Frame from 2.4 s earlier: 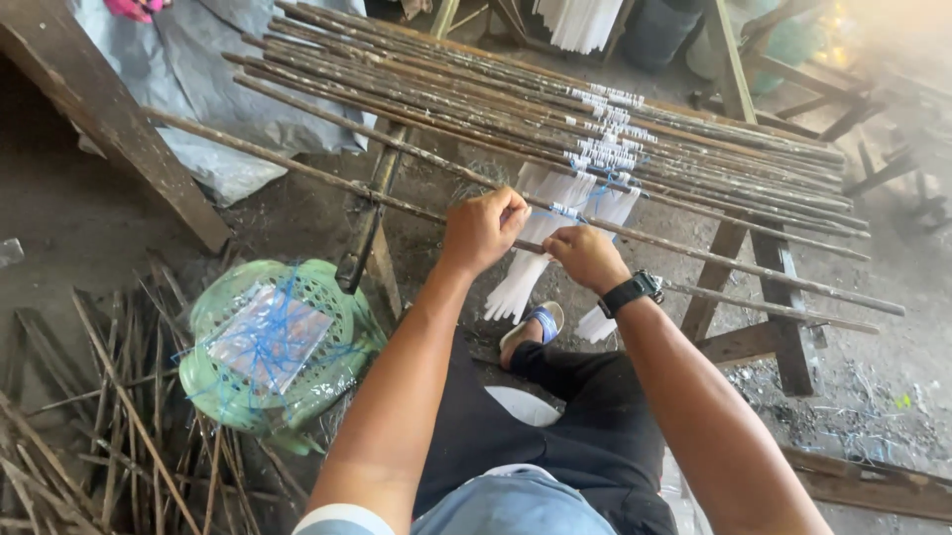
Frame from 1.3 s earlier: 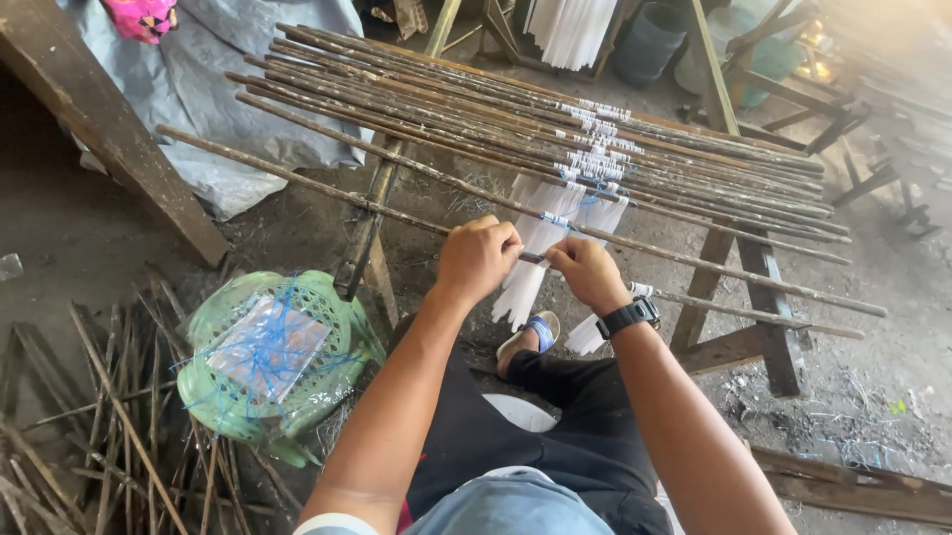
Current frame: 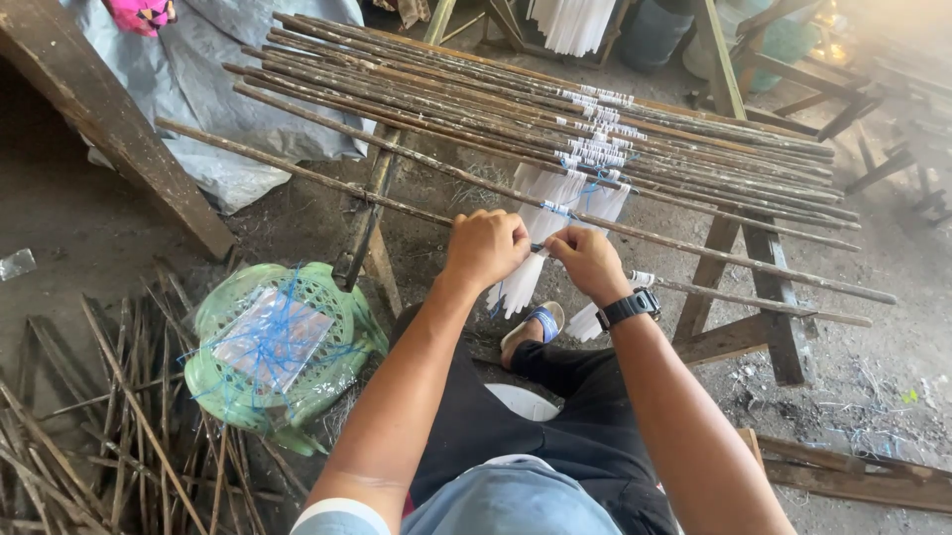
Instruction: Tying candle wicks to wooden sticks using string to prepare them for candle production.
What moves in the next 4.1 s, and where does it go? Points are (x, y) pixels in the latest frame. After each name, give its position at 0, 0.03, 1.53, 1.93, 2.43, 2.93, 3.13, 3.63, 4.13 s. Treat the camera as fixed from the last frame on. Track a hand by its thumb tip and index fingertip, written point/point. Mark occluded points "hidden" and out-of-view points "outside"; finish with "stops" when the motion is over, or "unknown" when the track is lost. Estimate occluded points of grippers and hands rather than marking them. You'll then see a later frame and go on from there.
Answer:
blue string: hidden hidden hidden (540, 247) (553, 248) (560, 246) (568, 244) (594, 242) (590, 246)
bundle of white wicks: (518, 285) (518, 285) (538, 284) (540, 285) (550, 283) (602, 258) (638, 270) stops
left hand: (522, 239)/(517, 246) (523, 239)/(518, 246) (528, 237)/(519, 243) (532, 243)/(523, 247) (540, 245)/(532, 245) (541, 252)/(537, 244) (512, 271)/(506, 266) (583, 232)/(577, 229) (625, 248)/(623, 246)
right hand: (547, 243)/(550, 248) (547, 243)/(550, 248) (546, 241)/(548, 246) (548, 242)/(550, 248) (569, 249)/(562, 231) (564, 246)/(570, 243) (602, 241)/(608, 245) (620, 241)/(629, 242) (639, 238)/(647, 235)

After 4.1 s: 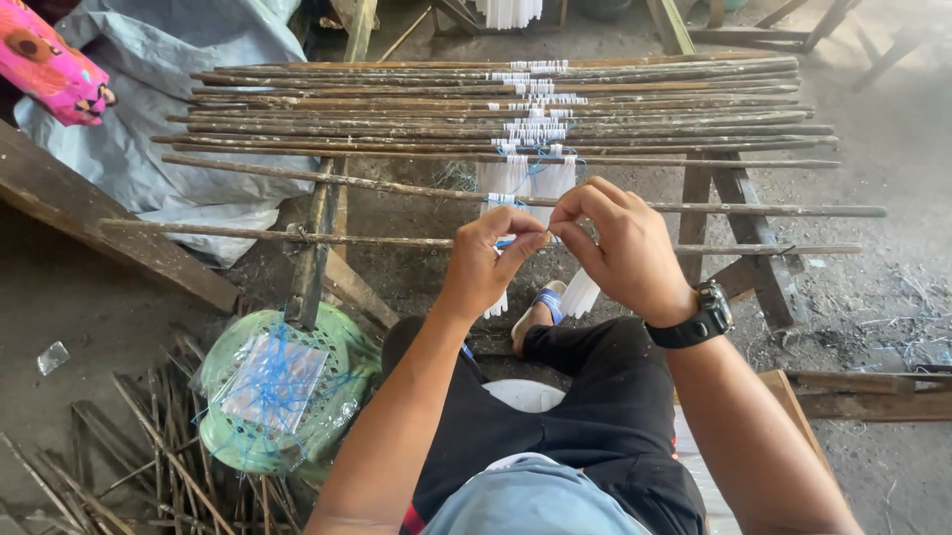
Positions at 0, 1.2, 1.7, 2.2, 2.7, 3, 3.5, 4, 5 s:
blue string: (509, 242) (533, 235) (543, 231) (541, 247) (532, 296) (501, 291) (522, 282) (532, 270) (527, 241)
left hand: (547, 235)/(546, 233) (535, 239)/(534, 238) (539, 248)/(537, 247) (537, 254)/(531, 259) (529, 294)/(524, 291) (522, 345)/(513, 349) (524, 273)/(521, 272) (543, 261)/(537, 257) (525, 244)/(528, 254)
right hand: (554, 224)/(561, 219) (538, 231)/(541, 229) (541, 233)/(544, 236) (552, 234)/(550, 245) (544, 284)/(538, 286) (519, 316)/(499, 317) (531, 290)/(528, 297) (545, 276)/(545, 285) (533, 250)/(539, 250)

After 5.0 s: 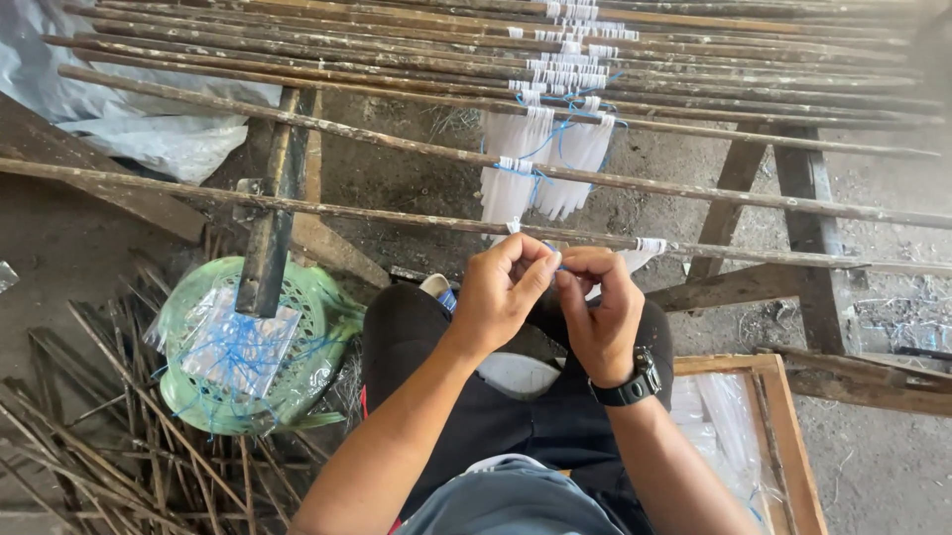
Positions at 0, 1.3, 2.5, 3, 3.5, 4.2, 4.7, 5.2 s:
blue string: (555, 259) (542, 263) (496, 283) stops
blue string: hidden hidden hidden hidden (178, 355) (124, 339) (163, 343) (97, 388)
left hand: (550, 256)/(552, 268) (539, 294)/(539, 290) (385, 345)/(387, 343) (245, 355)/(241, 357) (168, 354)/(172, 360) (98, 335)/(98, 344) (136, 332)/(144, 337) (83, 380)/(102, 376)
right hand: (560, 268)/(567, 266) (533, 275)/(538, 257) (624, 295)/(616, 283) (578, 340)/(570, 337) (578, 335)/(571, 335) (585, 335)/(577, 333) (581, 345)/(571, 342) (577, 380)/(570, 362)

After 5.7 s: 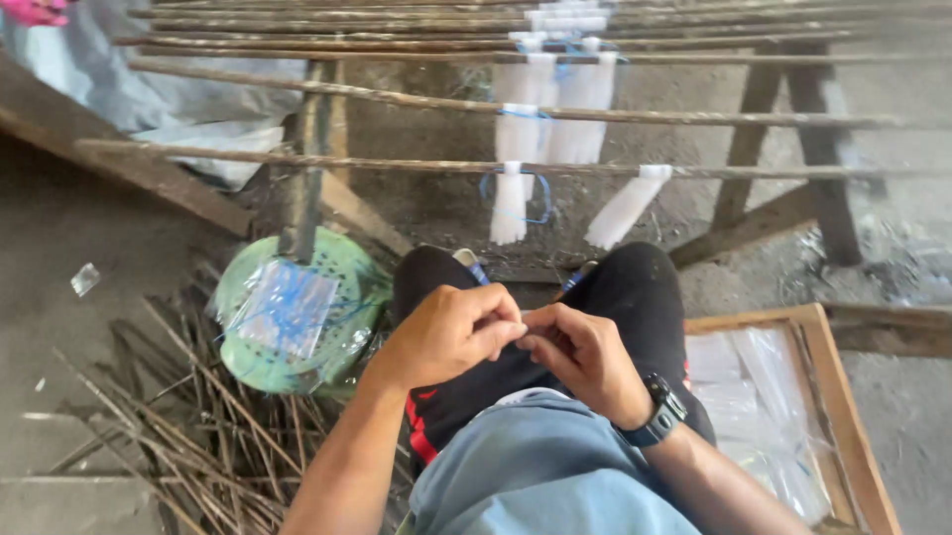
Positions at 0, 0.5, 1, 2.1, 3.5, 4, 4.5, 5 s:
blue string: (342, 303) (559, 289) (590, 319) (567, 314) (621, 263) (597, 146) (591, 135) (586, 128)
bundle of white wicks: (626, 208) (626, 208) (626, 208) (626, 208) (626, 208) (626, 208) (606, 205) (623, 207)
left hand: (512, 330)/(509, 334) (548, 302)/(549, 298) (580, 314)/(576, 318) (547, 303)/(548, 267) (615, 259)/(609, 258) (589, 136)/(578, 145) (587, 131)/(578, 136) (584, 130)/(575, 136)
right hand: (527, 344)/(520, 327) (566, 323)/(559, 332) (571, 326)/(572, 338) (598, 316)/(593, 314) (634, 265)/(629, 267) (677, 154)/(674, 151) (626, 157)/(646, 159) (642, 153)/(655, 163)

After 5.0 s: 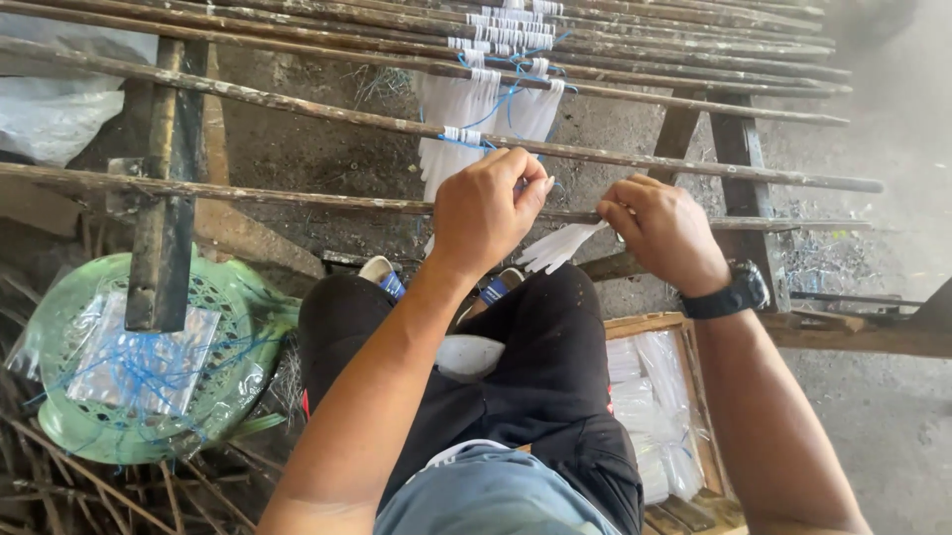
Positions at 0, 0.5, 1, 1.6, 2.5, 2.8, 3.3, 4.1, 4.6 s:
blue string: (547, 181) (550, 179) hidden hidden (620, 221) (617, 221) (623, 232) (611, 248) (731, 207)
bundle of white wicks: (562, 244) (553, 238) (567, 249) (570, 250) (566, 261) (559, 263) (565, 262) (579, 244) (579, 244)
left hand: (545, 183)/(534, 188) (543, 180)/(533, 189) (606, 203)/(593, 205) (616, 205)/(609, 202) (602, 221)/(603, 227) (600, 209)/(597, 216) (599, 203)/(595, 209) (512, 282)/(507, 286) (696, 209)/(684, 217)
right hand: (598, 205)/(609, 215) (611, 202)/(632, 210) (627, 212)/(633, 223) (625, 216)/(641, 227) (626, 218)/(628, 220) (624, 226)/(628, 223) (629, 242)/(634, 231) (712, 242)/(708, 252) (802, 221)/(783, 212)

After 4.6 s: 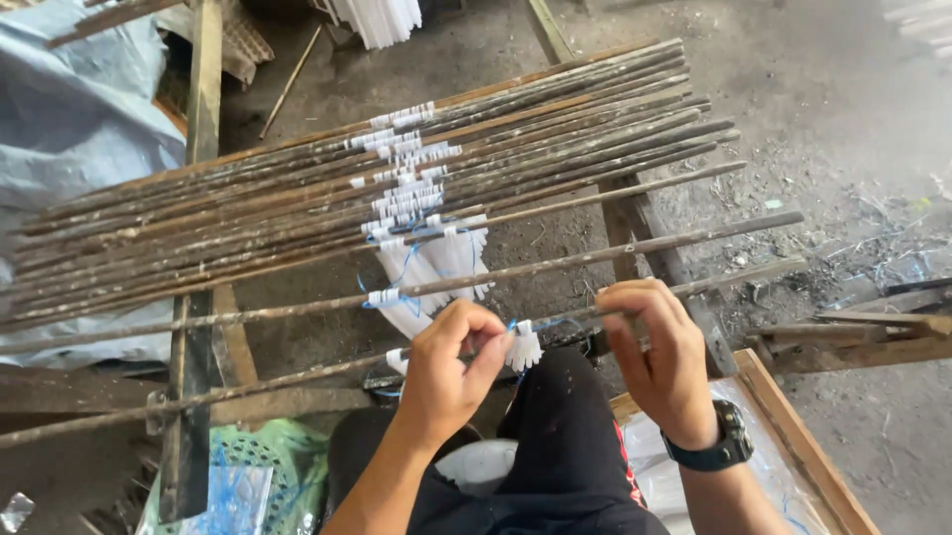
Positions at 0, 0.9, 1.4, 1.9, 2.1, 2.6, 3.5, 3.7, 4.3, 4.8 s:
blue string: (538, 322) (533, 312) (491, 363) (488, 327) (528, 336) (547, 360) (557, 374) (561, 377) (561, 380) (569, 375)
left hand: (503, 335)/(495, 344) (493, 331)/(501, 321) (480, 350)/(511, 328) (460, 325)/(477, 316) (482, 342)/(499, 337) (544, 361)/(553, 347) (554, 375)/(540, 375) (558, 377)/(543, 376) (561, 384)/(547, 378) (556, 387)/(562, 372)
right hand: (605, 317)/(602, 306) (593, 336)/(582, 336) (562, 365)/(535, 350) (556, 363)/(541, 361) (568, 362)/(553, 357) (578, 371)/(566, 359) (566, 378)/(555, 367) (572, 381)/(560, 370) (577, 377)/(570, 381) (591, 376)/(581, 391)

